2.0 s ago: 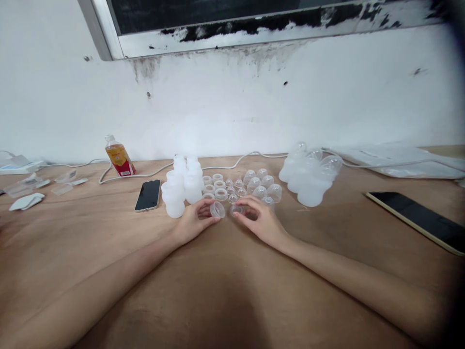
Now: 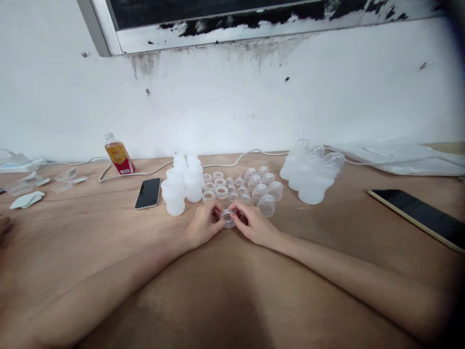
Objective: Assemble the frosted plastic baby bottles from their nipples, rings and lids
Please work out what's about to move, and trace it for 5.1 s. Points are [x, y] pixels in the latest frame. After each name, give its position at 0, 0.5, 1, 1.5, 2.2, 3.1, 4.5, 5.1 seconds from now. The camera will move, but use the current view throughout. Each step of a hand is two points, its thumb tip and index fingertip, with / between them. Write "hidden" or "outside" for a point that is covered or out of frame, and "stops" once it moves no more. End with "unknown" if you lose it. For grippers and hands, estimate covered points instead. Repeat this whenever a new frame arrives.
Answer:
translucent screw ring: [228, 219] [228, 214] [227, 216] [229, 218] [228, 217] [227, 216] [231, 198] [235, 197]
clear silicone nipple: [228, 219] [228, 213] [227, 215] [229, 217] [228, 215] [227, 215] [234, 194] [238, 196]
frosted baby bottle: [174, 198] [174, 198] [174, 198] [174, 198] [174, 198] [174, 198] [184, 207] [217, 205]
left hand: [226, 217]/[224, 214] [227, 219]/[223, 212] [226, 222]/[224, 217] [223, 223]/[222, 218] [222, 222]/[220, 220] [225, 214]/[224, 215] [190, 201]/[179, 189] [221, 213]/[219, 199]
right hand: [231, 214]/[229, 216] [231, 216]/[227, 211] [231, 219]/[225, 213] [232, 222]/[223, 214] [232, 220]/[222, 213] [231, 212]/[225, 211] [237, 200]/[237, 183] [239, 200]/[236, 191]

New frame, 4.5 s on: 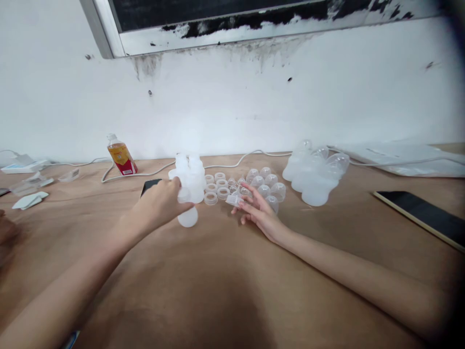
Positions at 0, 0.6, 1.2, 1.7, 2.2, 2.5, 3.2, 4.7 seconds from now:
translucent screw ring: [233, 200] [238, 198] [240, 212] [243, 215] [242, 207] [245, 209] [251, 217] [239, 205]
clear silicone nipple: [236, 196] [241, 197] [247, 210] [250, 214] [249, 208] hidden hidden [247, 203]
frosted baby bottle: [186, 208] [220, 206] [217, 214] [214, 220] [218, 209] [222, 211] [229, 217] [219, 212]
clear domed lid: [271, 205] [271, 205] [271, 205] [271, 205] [271, 205] [271, 205] [271, 205] [249, 202]
left hand: [193, 202]/[181, 191] [224, 215]/[221, 201] [218, 223]/[220, 209] [218, 219]/[221, 219] [220, 219]/[220, 198] [220, 223]/[224, 199] [222, 227]/[230, 207] [222, 222]/[221, 202]
right hand: [240, 202]/[240, 184] [242, 202]/[239, 193] [240, 220]/[233, 203] [237, 224]/[234, 212] [239, 220]/[232, 197] [242, 208]/[236, 206] [239, 207]/[249, 229] [244, 207]/[241, 195]

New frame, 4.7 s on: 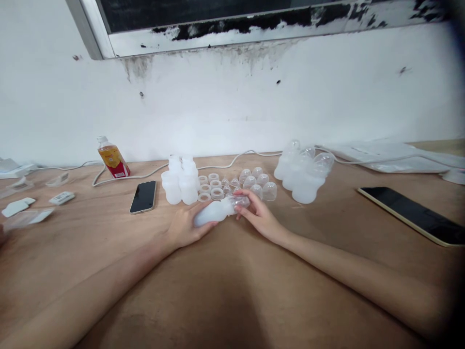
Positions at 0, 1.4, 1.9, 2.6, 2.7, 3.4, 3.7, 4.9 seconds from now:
frosted baby bottle: [212, 212] hidden [322, 200] stops
clear domed lid: [240, 202] hidden hidden [342, 177] stops
translucent screw ring: [204, 198] [204, 198] [204, 198] [204, 198] [204, 198] [204, 198] [210, 210] [211, 213]
left hand: [215, 222]/[214, 202] [225, 231]/[230, 221] [224, 234]/[229, 220] [221, 247]/[223, 213] unknown

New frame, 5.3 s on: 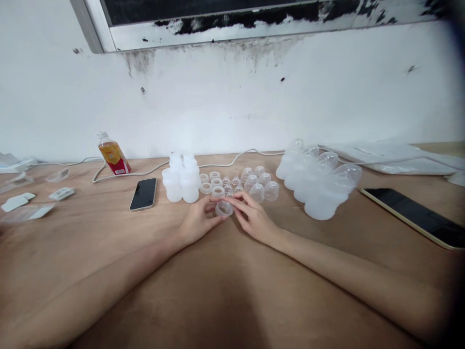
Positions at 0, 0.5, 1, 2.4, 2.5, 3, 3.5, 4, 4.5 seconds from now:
clear silicone nipple: [230, 205] [229, 214] [226, 215] [218, 207] stops
left hand: [226, 216]/[223, 202] [228, 223]/[227, 210] [223, 215]/[221, 211] [215, 213]/[215, 209] [214, 213]/[214, 211] [212, 214]/[214, 211] [215, 213]/[214, 211] [214, 212]/[215, 209] [212, 211]/[214, 209]
right hand: [236, 209]/[222, 201] [228, 213]/[220, 196] [229, 212]/[218, 207] [223, 212]/[213, 205] [223, 212]/[213, 205] [222, 212]/[211, 205] [223, 213]/[212, 206] [224, 212]/[212, 205] [222, 208]/[212, 202]

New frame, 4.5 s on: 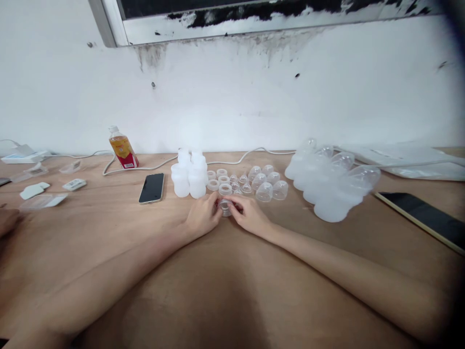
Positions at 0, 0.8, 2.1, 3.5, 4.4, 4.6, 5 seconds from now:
translucent screw ring: [226, 207] [225, 197] [238, 190] [242, 195] [242, 196] [243, 200] [247, 206]
clear silicone nipple: [226, 206] [226, 191] [244, 188] [247, 194] [249, 197] stops
frosted baby bottle: [198, 183] [198, 183] [218, 196] [221, 195] [219, 197] [221, 200] [224, 205]
left hand: [219, 207]/[221, 205] [205, 184]/[203, 165] [219, 208]/[215, 190] [214, 201]/[212, 183] [216, 204]/[213, 188] [216, 209]/[215, 193] [214, 213]/[224, 204]
right hand: [230, 205]/[219, 199] [230, 196]/[224, 188] [236, 196]/[237, 185] [239, 194]/[235, 189] [235, 204]/[231, 189] [234, 204]/[229, 195] [237, 195]/[233, 208]

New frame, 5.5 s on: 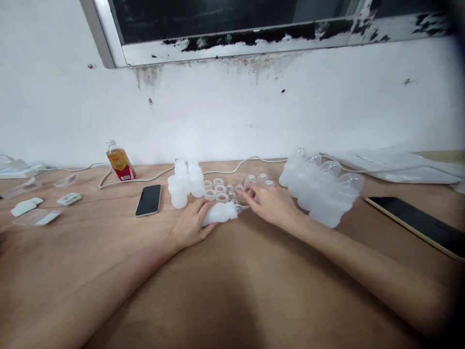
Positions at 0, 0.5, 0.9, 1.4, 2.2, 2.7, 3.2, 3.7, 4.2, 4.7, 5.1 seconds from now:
translucent screw ring: [235, 209] [228, 198] [229, 197] [232, 203] [237, 208] [235, 206] hidden hidden hidden hidden hidden
clear silicone nipple: [242, 207] [234, 195] [235, 194] [239, 199] [244, 204] [242, 204] hidden hidden hidden hidden hidden
frosted baby bottle: [219, 213] [212, 204] [212, 205] [216, 209] [217, 224] [217, 216] [281, 166] [283, 180] stops
clear domed lid: [253, 204] [247, 208] [246, 197] [245, 196] [244, 204] [242, 204] [294, 147] [292, 154] [290, 160] stops
left hand: [216, 223]/[219, 203] [213, 214]/[211, 199] [214, 216]/[212, 199] [215, 219]/[215, 200] [221, 222]/[226, 225] [225, 227]/[224, 210] [223, 224]/[225, 209] [224, 225]/[228, 215] [226, 239]/[229, 215] unknown
right hand: [241, 194]/[250, 199] [239, 212]/[242, 204] [253, 191]/[250, 190] [252, 191]/[249, 190] [238, 218]/[236, 202] [233, 217]/[233, 197] [283, 154]/[297, 134] [280, 167]/[291, 155] [240, 215]/[233, 193] [230, 248]/[222, 221] [230, 248]/[222, 222]

